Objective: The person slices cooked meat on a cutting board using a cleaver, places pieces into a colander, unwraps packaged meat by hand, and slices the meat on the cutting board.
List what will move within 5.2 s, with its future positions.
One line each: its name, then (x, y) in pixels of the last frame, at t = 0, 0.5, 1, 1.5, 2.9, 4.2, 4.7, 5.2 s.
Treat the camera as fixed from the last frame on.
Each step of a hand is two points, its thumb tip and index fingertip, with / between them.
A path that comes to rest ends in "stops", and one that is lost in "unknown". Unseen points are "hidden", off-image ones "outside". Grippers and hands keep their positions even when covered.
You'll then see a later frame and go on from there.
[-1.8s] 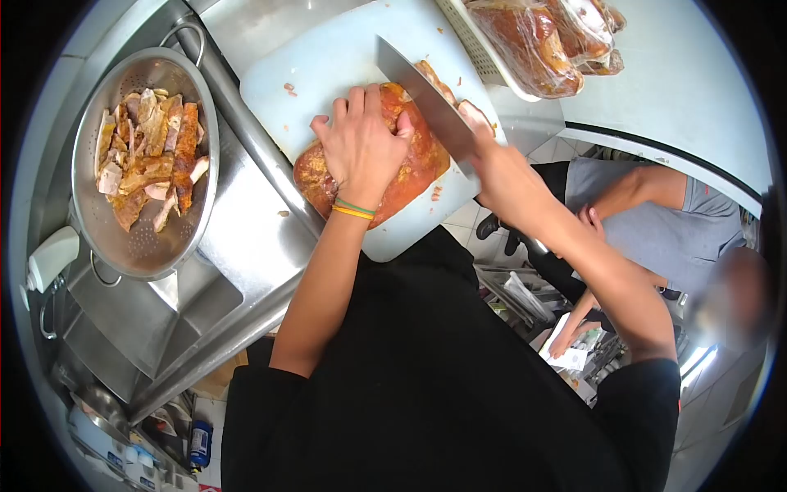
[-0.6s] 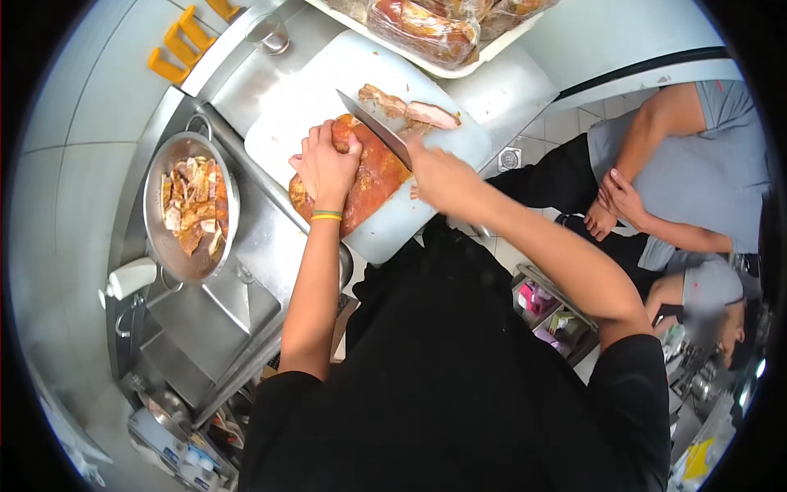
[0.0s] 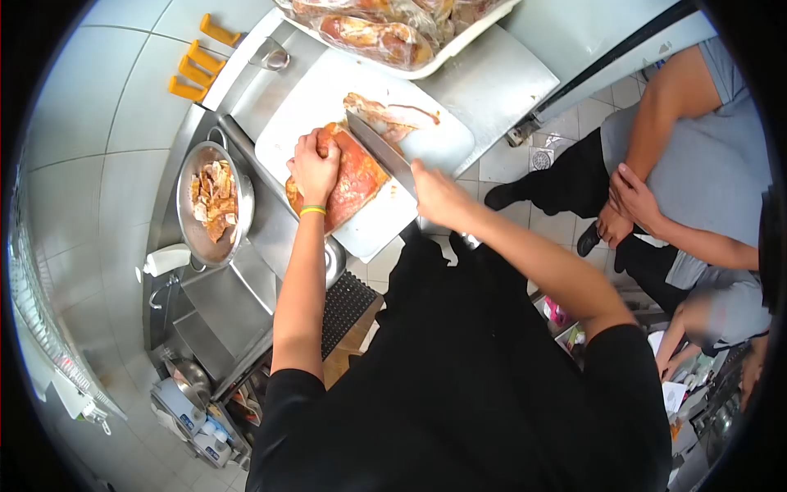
steel cleaver: (382, 150) (363, 118) (334, 119) (329, 120) (363, 124) (330, 113) (347, 159) (342, 161)
large slab of roast pork: (350, 178) (357, 196) (364, 167) (371, 169) (371, 169) (344, 186) (343, 171) (343, 171)
long pork trimmings: (391, 114) (379, 101) (372, 104) (364, 108) stops
left hand: (334, 141)/(320, 129) (324, 180)/(316, 158) (331, 146)/(319, 129) (336, 144)/(324, 128) (335, 140)/(324, 125) (316, 214)/(288, 204) (292, 250)/(284, 231) (337, 221)/(330, 181)
right hand: (419, 190)/(416, 169) (405, 135)/(400, 119) (366, 129)/(371, 112) (363, 138)/(357, 120) (410, 159)/(402, 142) (375, 136)/(371, 120) (386, 208)/(387, 194) (389, 221)/(384, 201)

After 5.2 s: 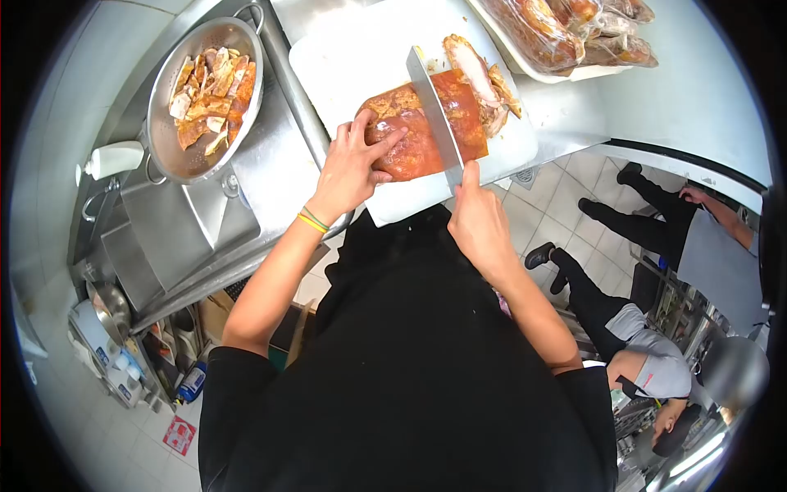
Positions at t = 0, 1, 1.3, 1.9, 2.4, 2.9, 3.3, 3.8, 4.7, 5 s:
steel cleaver: (435, 117) (428, 108) (434, 129) (434, 128) (439, 106) (410, 104) (401, 111) (393, 108) (397, 114) (404, 114)
left hand: (386, 176)/(406, 131) (397, 109)/(388, 85) (400, 110)/(391, 85) (446, 56)/(458, 51) (420, 116)/(434, 114) (363, 122)/(360, 116) (327, 131)/(325, 123) (385, 123)/(386, 112) (400, 39)/(416, 19) (377, 58)/(403, 44)
right hand: (462, 205)/(468, 183) (456, 177)/(461, 153) (464, 208)/(469, 172) (443, 177)/(455, 155) (461, 160)/(470, 146) (463, 181)/(463, 161) (450, 196)/(447, 171) (442, 201)/(441, 173) (426, 184)/(426, 157) (427, 160)/(431, 137)

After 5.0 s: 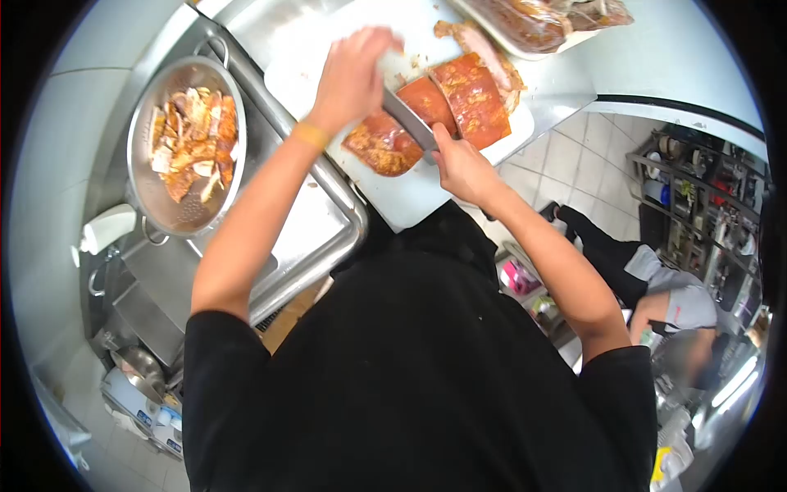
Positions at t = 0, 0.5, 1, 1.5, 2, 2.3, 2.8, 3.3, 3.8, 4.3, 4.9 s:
steel cleaver: (406, 118) (410, 123) (409, 124) (397, 145) (372, 94) (387, 138) (393, 144) (411, 140) (424, 128) (409, 129) (387, 129)
rounded end piece of roast pork: (382, 144) (343, 139) (378, 145) (376, 140) (368, 139) (371, 141) (372, 143) (370, 146) (364, 129) (384, 148) (368, 151)
left hand: (371, 68)/(397, 49) (355, 146)/(330, 125) (377, 129)/(373, 112) (382, 136)/(371, 128) (379, 136)/(371, 126) (384, 138)/(369, 117) (373, 133)/(371, 128) (362, 143)/(329, 122) (383, 148)/(332, 105) (375, 135)/(369, 122) (380, 137)/(362, 124)
right hand: (439, 161)/(438, 137) (465, 169)/(454, 146) (453, 181)/(456, 163) (454, 223)/(454, 206) (420, 167)/(422, 150) (456, 211)/(456, 197) (454, 211)/(450, 190) (468, 198)/(463, 178) (467, 184)/(471, 170) (459, 207)/(460, 185) (442, 209)/(441, 192)

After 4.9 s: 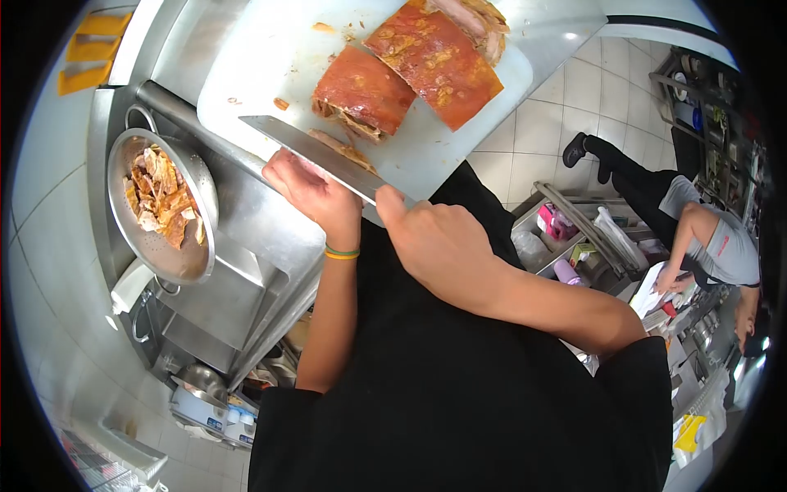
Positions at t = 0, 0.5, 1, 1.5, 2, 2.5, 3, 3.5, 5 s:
steel cleaver: (315, 153) (348, 155) (329, 101) (327, 142) (358, 179) (466, 60) (352, 174) (365, 145) (385, 135)
rounded end piece of roast pork: (315, 172) (352, 173) (359, 129) (150, 199) (165, 185) stops
rectangular piece of roast pork: (364, 92) (364, 92) (364, 92) (364, 92) (383, 101) (256, 95) (219, 157) (348, 173) (370, 152)
left hand: (320, 154)/(297, 144) (312, 156)/(299, 146) (381, 148)/(302, 145) (152, 215)/(123, 209) (353, 113)/(397, 79) (246, 109)/(259, 98) (208, 190)/(207, 138) (350, 186)/(326, 167) (353, 142)/(350, 132)
right hand: (411, 231)/(404, 213) (447, 231)/(436, 206) (422, 163)/(413, 135) (416, 194)/(406, 171) (447, 207)/(430, 195) (523, 124)/(525, 124) (420, 188)/(409, 167) (446, 198)/(448, 182) (464, 219)/(461, 198)

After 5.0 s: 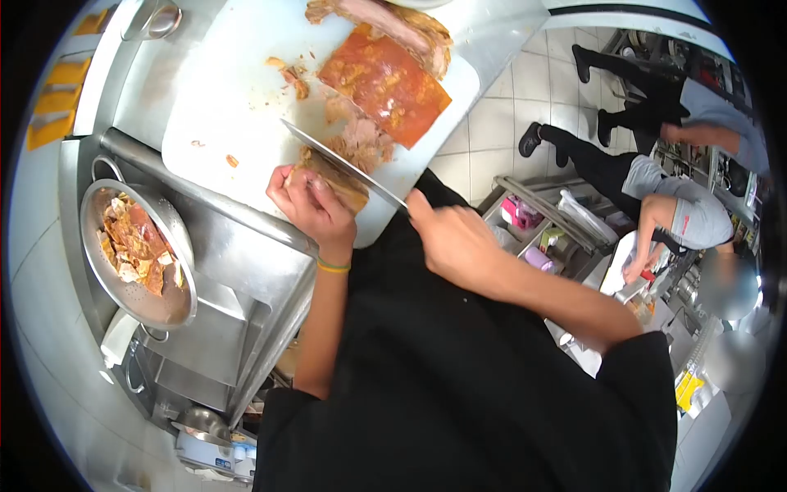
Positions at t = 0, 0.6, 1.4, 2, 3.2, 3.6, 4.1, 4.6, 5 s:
steel cleaver: (344, 165) (337, 200) (324, 177) (304, 155) (339, 142) (379, 149) (358, 207) (329, 147) (300, 138)
rounded end piece of roast pork: (141, 234) (141, 234) (141, 234) (141, 234) (141, 234) (141, 234) (141, 234) (135, 237) (121, 297)
rectangular piece of roast pork: (332, 182) (321, 195) (325, 189) (326, 189) (308, 181) (113, 260) (102, 220) stops
thin pork shavings: (363, 141) (363, 141) (363, 141) (363, 141) (355, 133) (348, 165) stops
left hand: (316, 176)/(312, 166) (331, 178)/(308, 162) (318, 179)/(308, 163) (318, 178)/(308, 164) (333, 208)/(274, 158) (115, 265)/(90, 284) (232, 152)/(222, 105) (151, 232)/(111, 226) (119, 332)/(108, 289)
right hand: (428, 232)/(423, 213) (431, 274)/(432, 264) (428, 256)/(420, 235) (381, 217)/(386, 208) (412, 194)/(409, 172) (436, 215)/(433, 193) (426, 251)/(425, 243) (390, 196)/(388, 178) (368, 179)/(355, 154)

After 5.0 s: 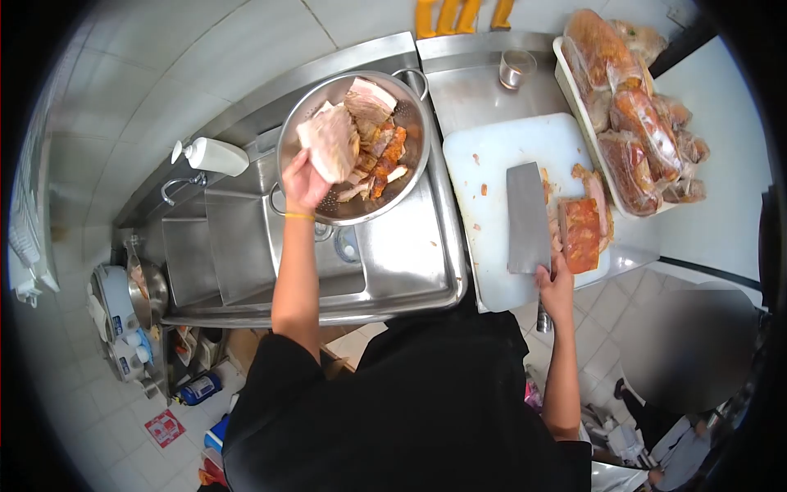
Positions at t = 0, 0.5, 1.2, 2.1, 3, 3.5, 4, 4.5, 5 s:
steel cleaver: (528, 219) (521, 228) (521, 228) (521, 228) (521, 228) (521, 228) (524, 222) (560, 248) (593, 198)
large slab of roast pork: (580, 234) (580, 234) (580, 234) (580, 234) (580, 234) (582, 236) (573, 175) (434, 231) (532, 217)
rounded end piece of roast pork: (328, 141) (292, 375) (201, 395) (138, 299) hidden hidden hidden hidden hidden
rectangular piece of roast pork: (370, 100) (353, 103) (315, 114) (126, 283) hidden hidden hidden hidden hidden
left hand: (301, 149)/(322, 125) (273, 397)/(275, 345) (195, 405)/(194, 388) (143, 303)/(140, 299) (268, 370)/(263, 362) (572, 240)/(605, 245) (561, 191)/(592, 160) (420, 236)/(435, 216) (534, 234)/(529, 195)
right hand: (541, 270)/(546, 253) (356, 113)/(358, 86) (302, 118)/(323, 87) (139, 287)/(133, 280) outside (623, 360)/(625, 341) (526, 274)/(534, 249) (579, 272)/(576, 267) (599, 254)/(598, 239)

